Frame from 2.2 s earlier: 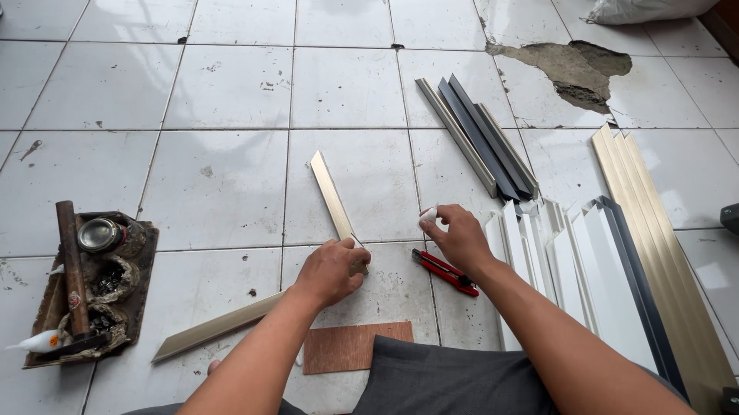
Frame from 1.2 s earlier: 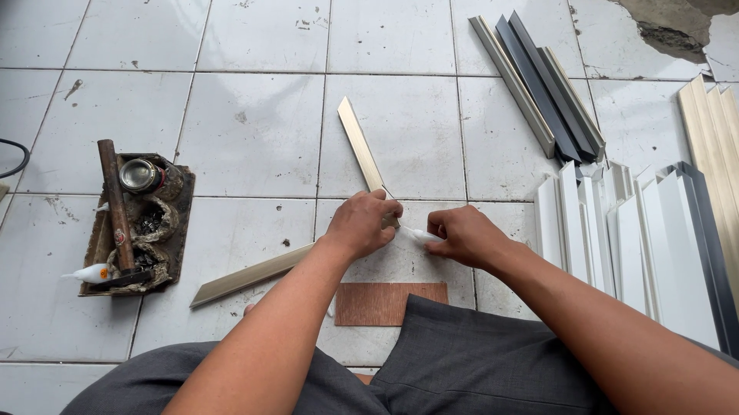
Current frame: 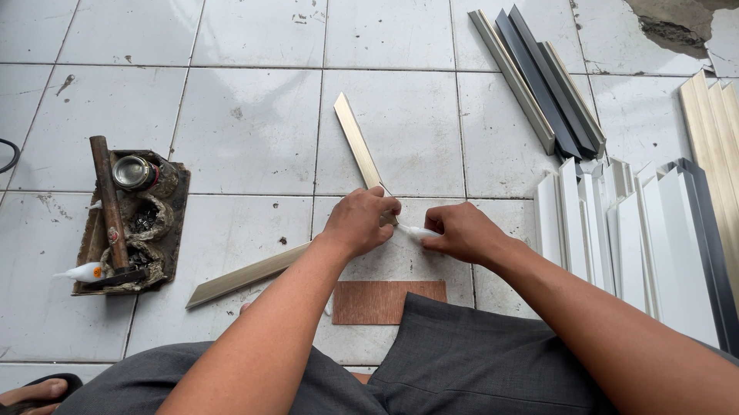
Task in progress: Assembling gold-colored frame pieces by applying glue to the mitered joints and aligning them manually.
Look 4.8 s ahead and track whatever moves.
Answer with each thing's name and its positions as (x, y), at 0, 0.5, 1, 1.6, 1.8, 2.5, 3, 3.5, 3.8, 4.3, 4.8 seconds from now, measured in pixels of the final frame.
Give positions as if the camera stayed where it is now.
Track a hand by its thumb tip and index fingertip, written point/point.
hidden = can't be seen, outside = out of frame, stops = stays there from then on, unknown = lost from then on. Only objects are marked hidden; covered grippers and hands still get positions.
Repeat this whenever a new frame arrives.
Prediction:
small white glue bottle: (420, 233) (419, 232) (418, 232) (417, 231) (416, 231) (418, 231) (496, 157) (491, 171) (489, 174) stops
right hand: (421, 243)/(438, 240) (418, 241)/(438, 241) (422, 241)/(436, 241) (423, 240)/(435, 241) (423, 239)/(435, 241) (423, 241)/(436, 241) (491, 172)/(498, 157) (486, 181)/(493, 168) (486, 185)/(493, 171) (483, 188)/(496, 163) (497, 175)/(502, 161)

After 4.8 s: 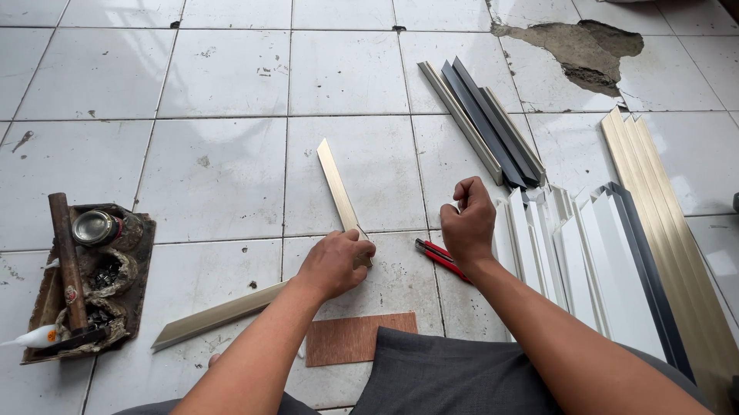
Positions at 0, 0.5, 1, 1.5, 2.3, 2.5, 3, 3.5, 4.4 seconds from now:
L-shaped gold frame corner: (357, 236) (361, 241) (360, 241) (361, 246) (354, 269) (356, 267) (378, 262) (378, 273) (369, 259)
left hand: (361, 265)/(371, 251) (364, 269)/(370, 261) (363, 269)/(371, 261) (365, 272)/(374, 272) (351, 250)/(327, 270) (346, 291)/(331, 264) (360, 277)/(354, 256) (376, 298)/(371, 307) (359, 254)/(333, 241)
right hand: (453, 214)/(456, 201) (377, 272)/(382, 262) (402, 256)/(391, 255) (403, 289)/(403, 294) (386, 255)/(410, 299) (393, 249)/(397, 282) (394, 234)/(389, 250) (399, 234)/(376, 252) (372, 251)/(383, 225)

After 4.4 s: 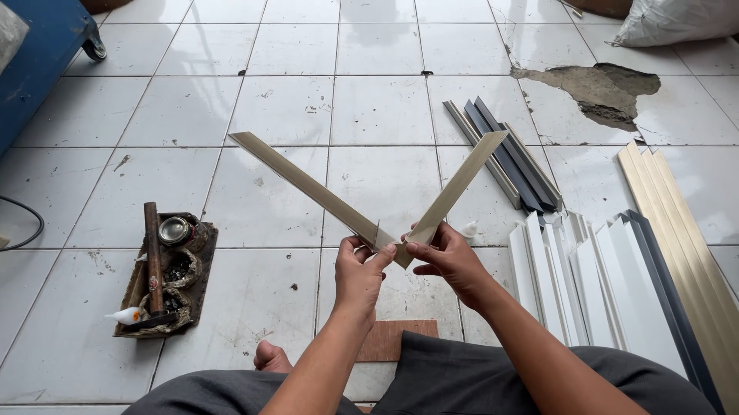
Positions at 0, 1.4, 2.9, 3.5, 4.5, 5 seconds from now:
small white glue bottle: (469, 231) (469, 231) (469, 231) (469, 231) (443, 260) (433, 265)
L-shaped gold frame corner: (402, 255) (397, 240) (389, 256) (391, 258) (395, 265) (399, 269)
left hand: (394, 249)/(371, 239) (394, 258)/(387, 198) (391, 264)/(391, 237) (394, 265)/(392, 240) (394, 270)/(402, 248) (395, 269)/(404, 246)
right hand: (405, 246)/(414, 228) (404, 250)/(413, 241) (417, 286)/(407, 238) (486, 239)/(494, 216) (440, 275)/(436, 267) (430, 278)/(430, 274)

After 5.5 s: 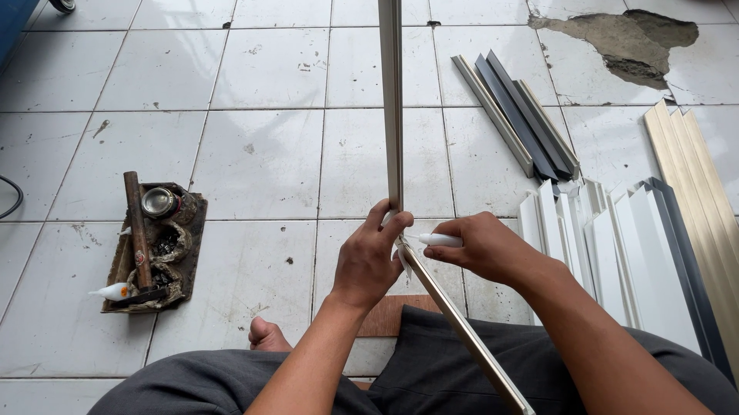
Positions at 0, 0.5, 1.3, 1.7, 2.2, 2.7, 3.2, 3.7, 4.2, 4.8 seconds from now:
small white glue bottle: (438, 240) (437, 240) (434, 239) (434, 239) (434, 239) (433, 238) (497, 180) (492, 222) stops
L-shaped gold frame corner: (403, 246) (403, 247) (402, 247) (402, 246) (402, 246) (401, 245) (394, 232) stops
left hand: (398, 247)/(409, 223) (399, 246)/(408, 222) (399, 246)/(408, 221) (398, 246)/(409, 222) (398, 246)/(408, 222) (397, 246)/(408, 223) (399, 243)/(397, 213) stops
right hand: (430, 254)/(434, 251) (429, 254)/(431, 249) (427, 253)/(432, 255) (425, 253)/(432, 255) (424, 253)/(431, 256) (425, 252)/(431, 255) (486, 182)/(480, 179) (487, 234)/(485, 219) (485, 237)/(486, 214) (495, 237)/(498, 208)

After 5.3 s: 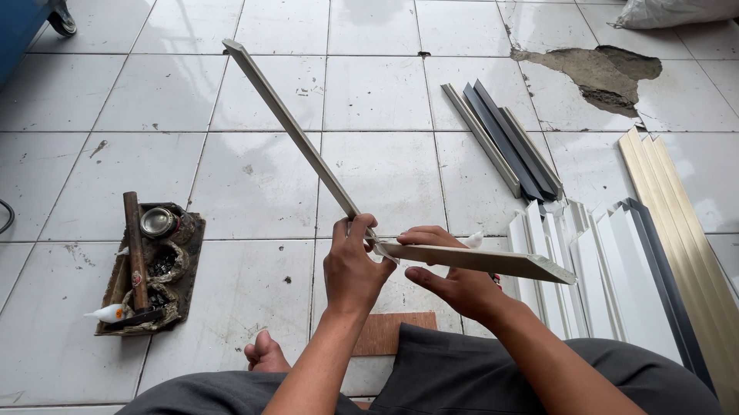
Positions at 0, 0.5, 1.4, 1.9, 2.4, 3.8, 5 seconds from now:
L-shaped gold frame corner: (381, 247) (411, 254) (404, 259) (405, 250) (393, 242) (390, 254) (380, 245)
left hand: (390, 254)/(374, 226) (370, 209)/(370, 212) (367, 212)/(369, 221) (358, 211)/(363, 219) (349, 210)/(354, 216) (347, 223)/(352, 228) (350, 232)/(347, 230)
right hand: (405, 270)/(397, 238) (457, 207)/(435, 210) (447, 212)/(428, 217) (456, 200)/(414, 204) (397, 231)/(384, 242) (405, 227)/(407, 233) (473, 160)/(460, 153)

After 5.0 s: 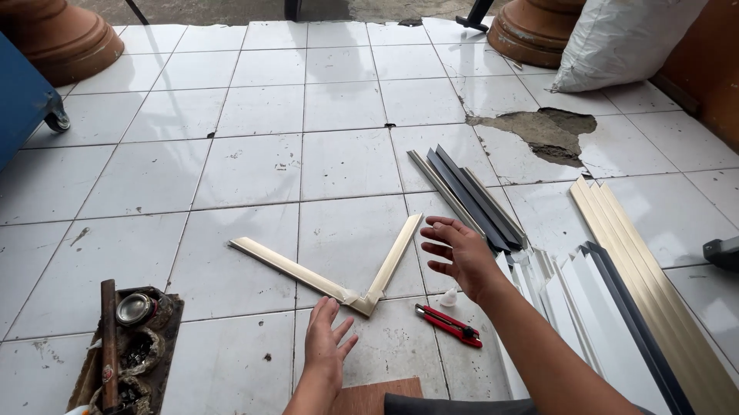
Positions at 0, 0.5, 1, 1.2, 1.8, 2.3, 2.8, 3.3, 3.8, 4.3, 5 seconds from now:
short gold mitered strip: (494, 204) (494, 204) (506, 181) (488, 155) (440, 150) (372, 191) (435, 249) (491, 212) (507, 206) (490, 202) (398, 281)
long gold mitered strip: (446, 196) (446, 196) (446, 196) (446, 196) (440, 186) (370, 254) (362, 306) (397, 277) (387, 281) (373, 294) (310, 306)
right hand: (437, 228)/(426, 221) (537, 218)/(530, 217) (528, 200)/(531, 197) (497, 179)/(516, 181) (453, 202)/(466, 193) (385, 282)/(391, 268) (413, 285)/(398, 295) (447, 243)/(439, 239) (431, 246)/(448, 242) (441, 246)/(445, 239) (378, 327)/(380, 318)

